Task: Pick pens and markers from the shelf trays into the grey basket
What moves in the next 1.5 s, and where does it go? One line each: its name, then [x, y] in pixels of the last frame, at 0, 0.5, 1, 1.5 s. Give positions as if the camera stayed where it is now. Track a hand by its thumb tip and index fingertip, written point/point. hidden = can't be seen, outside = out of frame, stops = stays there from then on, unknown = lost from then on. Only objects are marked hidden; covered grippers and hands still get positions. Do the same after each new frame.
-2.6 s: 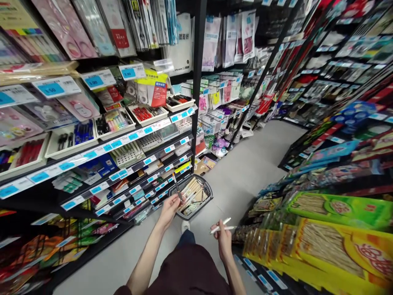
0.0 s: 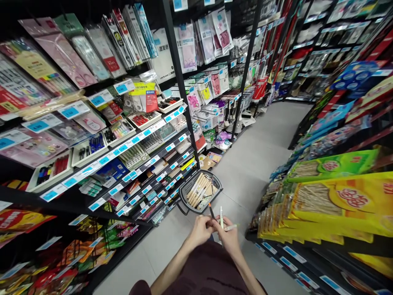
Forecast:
dark slim pen: hidden [211, 219] [175, 184] hidden
bunch of white pens: [223, 224] [219, 222] [228, 217] [225, 212]
right hand: [212, 220]/[213, 220] [215, 222]/[213, 221] [223, 215]/[221, 216] [222, 211]/[219, 214]

